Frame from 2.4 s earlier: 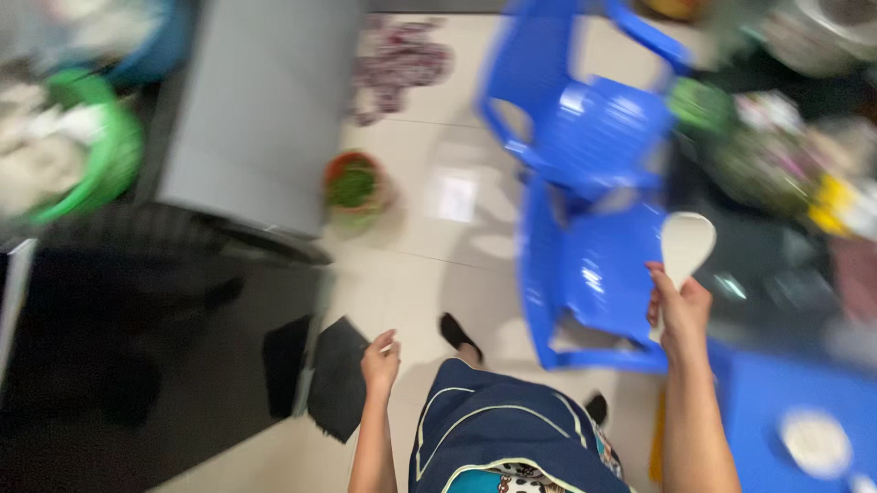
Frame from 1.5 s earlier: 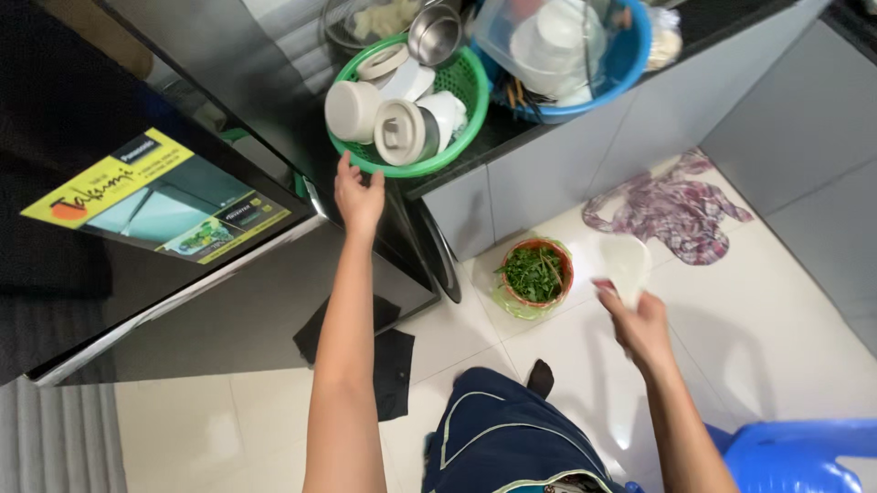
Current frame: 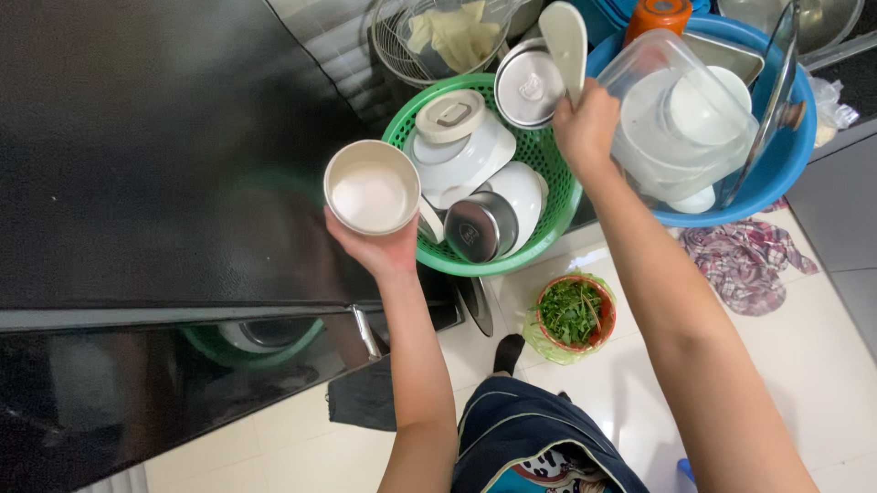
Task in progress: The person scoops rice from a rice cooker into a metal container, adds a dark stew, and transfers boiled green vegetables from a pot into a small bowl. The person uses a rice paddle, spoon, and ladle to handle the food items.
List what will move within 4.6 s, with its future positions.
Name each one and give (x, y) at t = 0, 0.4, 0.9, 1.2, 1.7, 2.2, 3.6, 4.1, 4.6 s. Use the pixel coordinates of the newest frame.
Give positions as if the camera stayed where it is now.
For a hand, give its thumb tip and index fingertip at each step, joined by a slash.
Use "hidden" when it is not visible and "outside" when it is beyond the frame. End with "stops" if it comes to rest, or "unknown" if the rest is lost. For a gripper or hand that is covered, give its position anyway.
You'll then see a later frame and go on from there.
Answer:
white plastic rice paddle: (567, 48) (601, 60) (674, 222) (712, 294) outside outside outside outside outside
round stainless steel container: (530, 85) (544, 103) (587, 249) (646, 297) outside outside outside outside outside
round cream plastic container: (371, 189) (378, 197) (538, 249) (606, 286) outside outside outside outside outside
left hand: (328, 211)/(350, 174) (350, 206)/(394, 167) (502, 226)/(549, 218) (583, 250)/(627, 260) (741, 452)/(745, 454) outside outside outside outside
right hand: (568, 98)/(571, 94) (583, 118)/(581, 120) (642, 253)/(643, 254) (692, 324)/(702, 307) outside outside outside outside outside

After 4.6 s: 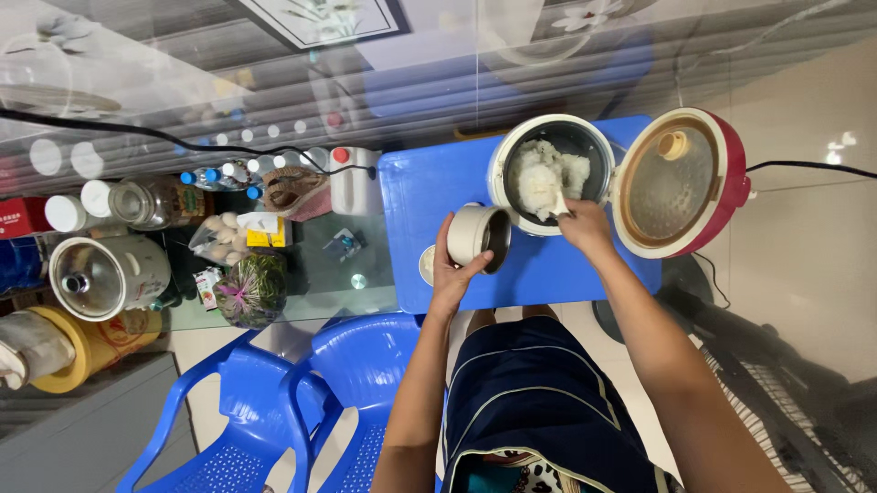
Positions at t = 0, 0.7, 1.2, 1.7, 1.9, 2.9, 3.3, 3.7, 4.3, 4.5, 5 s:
white plastic rice paddle: (551, 196) (580, 191) (578, 187) (541, 192) (545, 198) (556, 209) (548, 232) (544, 233) (535, 230) (565, 186) (533, 177)
round stainless steel container: (491, 238) (517, 201) (521, 210) (493, 238) (489, 237) (533, 216) (535, 228) (525, 243) (495, 235) (481, 249) (466, 251)
round cream plastic container: (469, 236) (490, 200) hidden hidden hidden hidden hidden hidden hidden hidden hidden
left hand: (487, 252)/(452, 213) (505, 204)/(473, 180) (490, 211)/(485, 188) (465, 235)/(461, 219) (463, 233)/(460, 218) (495, 213)/(512, 192) (501, 226)/(511, 197) (493, 242)/(493, 205) (466, 240)/(465, 212) (455, 249)/(452, 225) (438, 255)/(444, 237)
right hand: (562, 214)/(555, 198) (585, 226)/(591, 203) (596, 232)/(600, 204) (556, 216)/(564, 207) (562, 216)/(561, 210) (590, 269)/(581, 225) (588, 292)/(573, 241) (582, 287)/(574, 246) (580, 280)/(567, 240) (583, 226)/(585, 202) (542, 198)/(542, 190)

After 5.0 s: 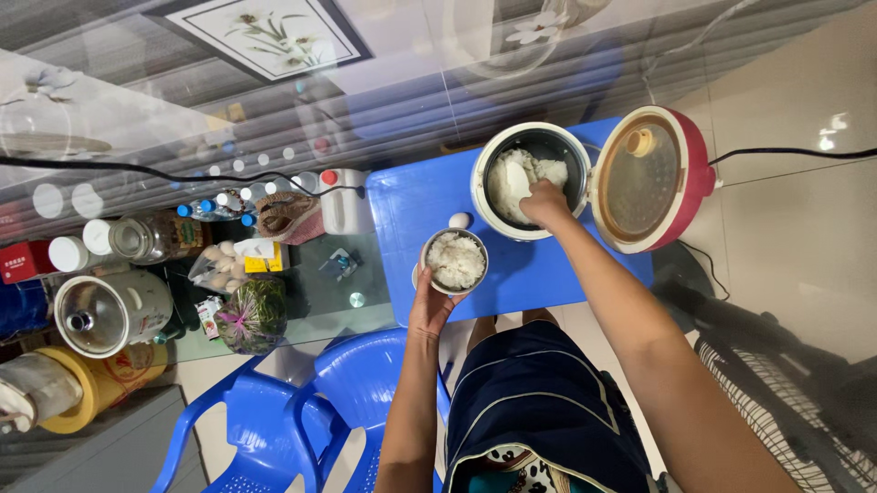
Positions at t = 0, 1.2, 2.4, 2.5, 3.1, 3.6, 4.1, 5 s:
white plastic rice paddle: (518, 183) (540, 185) (510, 218) (518, 216) (511, 240) (486, 264) (501, 256) (750, 145)
round stainless steel container: (455, 260) (450, 245) (500, 216) (497, 219) (491, 247) (485, 248) (475, 252) (400, 347)
left hand: (427, 266)/(433, 248) (422, 252)/(425, 233) (466, 219)/(476, 202) (463, 220)/(480, 204) (457, 254)/(459, 215) (440, 260)/(457, 222) (434, 263)/(452, 230) (371, 371)/(395, 333)
right hand: (528, 203)/(528, 196) (546, 211)/(544, 200) (549, 262)/(535, 227) (557, 271)/(542, 233) (551, 275)/(539, 245) (544, 304)/(515, 269) (554, 300)/(528, 266) (686, 188)/(697, 169)

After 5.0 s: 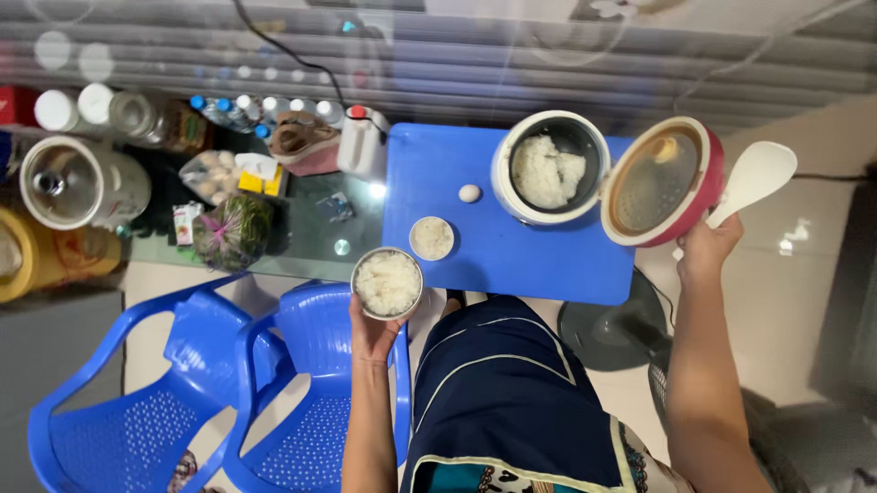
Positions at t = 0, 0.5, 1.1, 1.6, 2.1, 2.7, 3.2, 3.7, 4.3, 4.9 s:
white plastic rice paddle: (751, 179) (543, 128) (573, 192) hidden hidden hidden hidden hidden hidden hidden
round stainless steel container: (386, 283) (381, 327) (357, 387) outside outside outside outside outside outside outside
red and white rice cooker lid: (663, 182) (561, 163) (543, 169) (543, 169) hidden hidden hidden hidden hidden hidden
left hand: (355, 295)/(384, 271) (349, 355)/(370, 323) (324, 430)/(347, 377) outside outside outside outside outside outside outside
right hand: (686, 206)/(700, 192) (559, 163)/(560, 145) (577, 209)/(596, 189) (498, 194)/(498, 184) (328, 425)/(328, 428) outside outside outside outside (52, 189)/(63, 165)

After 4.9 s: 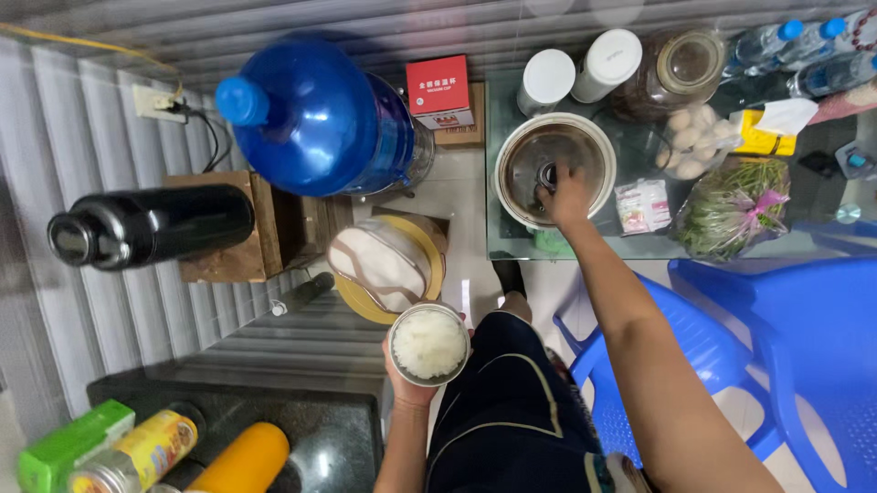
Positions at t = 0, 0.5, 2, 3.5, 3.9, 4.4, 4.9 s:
round stainless steel container: (429, 344) (454, 285) (474, 287) outside outside outside outside
glass slow cooker lid with knob: (552, 171) (611, 206) (597, 233) hidden hidden hidden hidden
left hand: (391, 327)/(437, 308) (425, 261)/(461, 249) (445, 264)/(474, 262) outside outside outside outside
right hand: (543, 193)/(560, 160) (598, 222)/(620, 202) (583, 236)/(605, 228) outside outside outside outside

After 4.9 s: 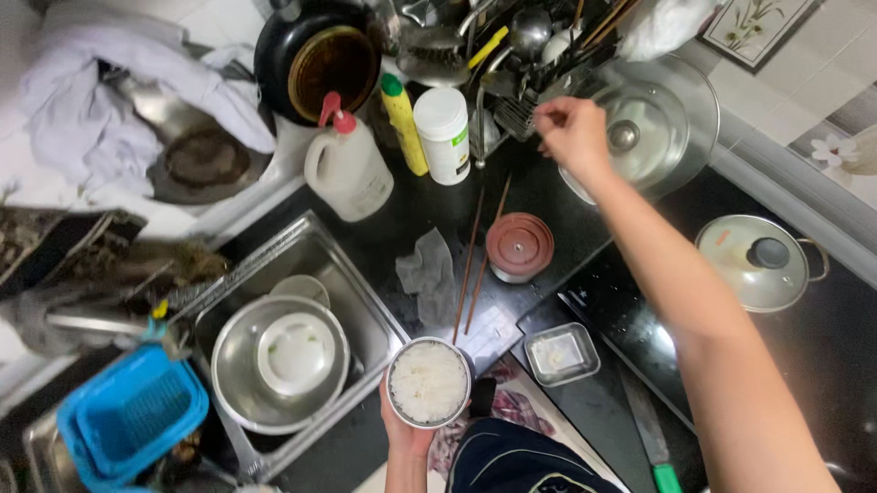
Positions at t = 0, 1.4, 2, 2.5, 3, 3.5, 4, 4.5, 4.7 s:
round stainless steel container: (428, 383) outside outside outside outside outside outside outside outside
left hand: (385, 375)/(418, 354) outside outside outside outside outside outside outside outside
right hand: (537, 119)/(538, 118) outside outside outside outside outside outside outside outside

